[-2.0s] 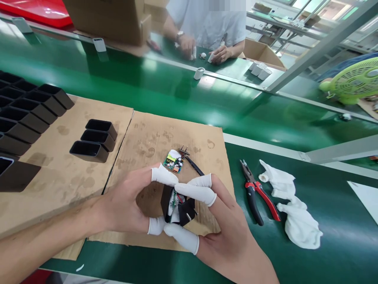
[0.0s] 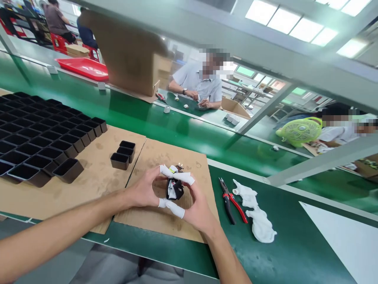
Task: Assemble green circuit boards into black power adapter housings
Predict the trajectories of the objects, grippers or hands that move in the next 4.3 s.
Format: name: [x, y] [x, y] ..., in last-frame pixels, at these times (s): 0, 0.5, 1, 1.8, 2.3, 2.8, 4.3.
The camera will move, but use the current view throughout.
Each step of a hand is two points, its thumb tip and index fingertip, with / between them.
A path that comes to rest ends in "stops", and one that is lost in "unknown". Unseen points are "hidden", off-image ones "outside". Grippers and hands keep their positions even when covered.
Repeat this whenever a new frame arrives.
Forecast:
black adapter housing: [169, 189] [170, 180] [153, 216] [127, 204] [141, 187] [162, 167] [164, 177]
green circuit board with white pad: [172, 189] [172, 180] [168, 217] hidden hidden hidden hidden
black tweezers: [188, 179] [188, 179] [188, 179] [188, 179] [188, 179] [191, 179] [187, 192]
left hand: [172, 205]/[174, 179] [172, 196]/[172, 171] [150, 239]/[144, 199] [128, 218]/[133, 203] [149, 196]/[145, 182] [170, 172]/[163, 164] [170, 184]/[160, 173]
right hand: [167, 200]/[171, 176] [176, 209]/[173, 199] [162, 234]/[166, 237] [138, 211]/[130, 199] [163, 186]/[162, 183] [188, 177]/[186, 179] [181, 183]/[180, 192]

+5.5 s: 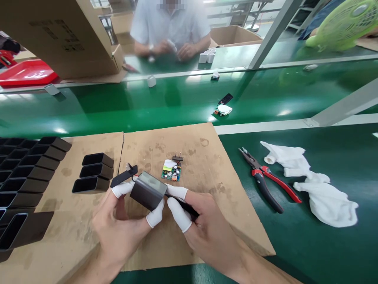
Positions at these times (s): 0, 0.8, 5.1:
black adapter housing: [148, 192] [151, 187] [104, 223]
left hand: [153, 195]/[139, 188] [164, 205]/[145, 180] [99, 260]/[106, 219]
right hand: [167, 197]/[154, 200] [177, 196]/[171, 208] unknown

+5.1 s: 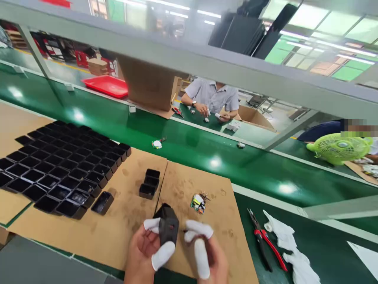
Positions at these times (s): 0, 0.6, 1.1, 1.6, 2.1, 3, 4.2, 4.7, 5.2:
black adapter housing: [168, 227] [176, 231] [171, 228] [163, 234] [167, 242] [154, 247] [158, 235] [161, 250] [162, 249]
black tweezers: hidden [190, 235] [199, 244] [210, 262] [206, 268] [186, 270] [203, 233] [207, 243] [207, 243]
left hand: [175, 247]/[162, 225] [179, 243]/[169, 227] [181, 245]/[161, 225] [173, 250]/[147, 228] [175, 258]/[151, 240] [151, 256]/[133, 247] [158, 244]/[148, 231] [163, 256]/[162, 241] [156, 257]/[163, 231]

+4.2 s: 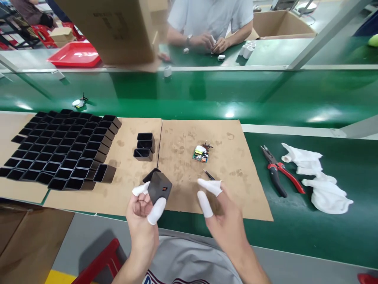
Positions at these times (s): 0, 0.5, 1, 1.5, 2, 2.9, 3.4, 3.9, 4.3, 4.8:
black adapter housing: [159, 188] [167, 198] [170, 198] [170, 195] [170, 193] [172, 197] [173, 198] [177, 200] [177, 200] [179, 189]
black tweezers: [211, 178] [217, 188] stops
left hand: [159, 195]/[150, 186] [172, 202]/[165, 191] [167, 204]/[169, 184] [176, 198]/[170, 184] [170, 201]/[172, 191] [170, 208]/[170, 199] [173, 208]/[174, 202] [176, 207]/[177, 199] [176, 209]/[177, 196] [149, 191]/[145, 183]
right hand: [200, 192]/[196, 179] [178, 200]/[175, 183] [178, 202]/[171, 185] [182, 192]/[174, 179] [180, 201]/[166, 191] [186, 207]/[168, 199] [191, 210]/[172, 198] [190, 208]/[176, 195] [190, 208]/[175, 197] [186, 201]/[180, 192]

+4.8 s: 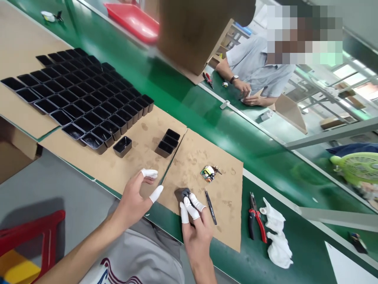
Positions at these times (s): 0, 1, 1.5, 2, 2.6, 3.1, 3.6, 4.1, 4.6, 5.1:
black adapter housing: [182, 196] [184, 201] [204, 184] [191, 185] [191, 196] [195, 199] [196, 202] [194, 191] [210, 213] [194, 181]
green circuit board with white pad: hidden hidden [209, 185] [195, 185] [193, 196] [193, 201] [194, 204] hidden hidden hidden
red and black pliers: [255, 216] [255, 216] [255, 216] [255, 216] [261, 218] [219, 233] [218, 233] [216, 215] hidden hidden
left hand: [158, 185]/[155, 176] [170, 209]/[180, 188] [197, 189]/[203, 183] [196, 195]/[197, 184] [195, 203]/[201, 193] [193, 209]/[213, 195] [196, 209]/[214, 198] [190, 192]/[199, 187] [203, 199]/[205, 198] [200, 185]/[198, 179]
right hand: [184, 208]/[184, 199] [191, 204]/[193, 196] [222, 180]/[212, 177] [215, 212]/[214, 214] [270, 227]/[256, 222] [223, 241]/[222, 250] [221, 240]/[222, 251] [209, 217]/[215, 217] unknown

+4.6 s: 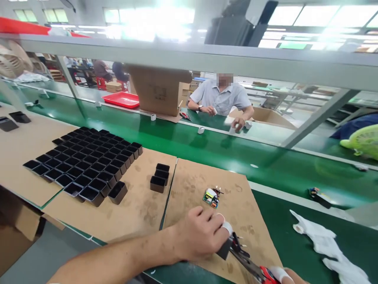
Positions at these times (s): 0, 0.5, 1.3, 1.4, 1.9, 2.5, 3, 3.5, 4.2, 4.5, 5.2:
black adapter housing: [223, 245] [194, 209] [191, 209] [191, 208] [190, 206] [191, 210] [191, 200] [198, 200] [193, 191] [190, 190] [193, 197]
green circuit board with white pad: hidden hidden [253, 240] [254, 241] [251, 240] [253, 240] hidden hidden [249, 222] stops
red and black pliers: hidden hidden [305, 283] outside [278, 234] [269, 231] stops
left hand: [210, 228]/[211, 227] [201, 212]/[196, 205] [196, 210]/[192, 207] [196, 210]/[192, 206] [196, 210]/[192, 205] [198, 212]/[193, 208] [198, 207]/[192, 194] [203, 210]/[203, 192] [192, 194]/[198, 179] [188, 191]/[198, 179] [191, 199]/[201, 186]

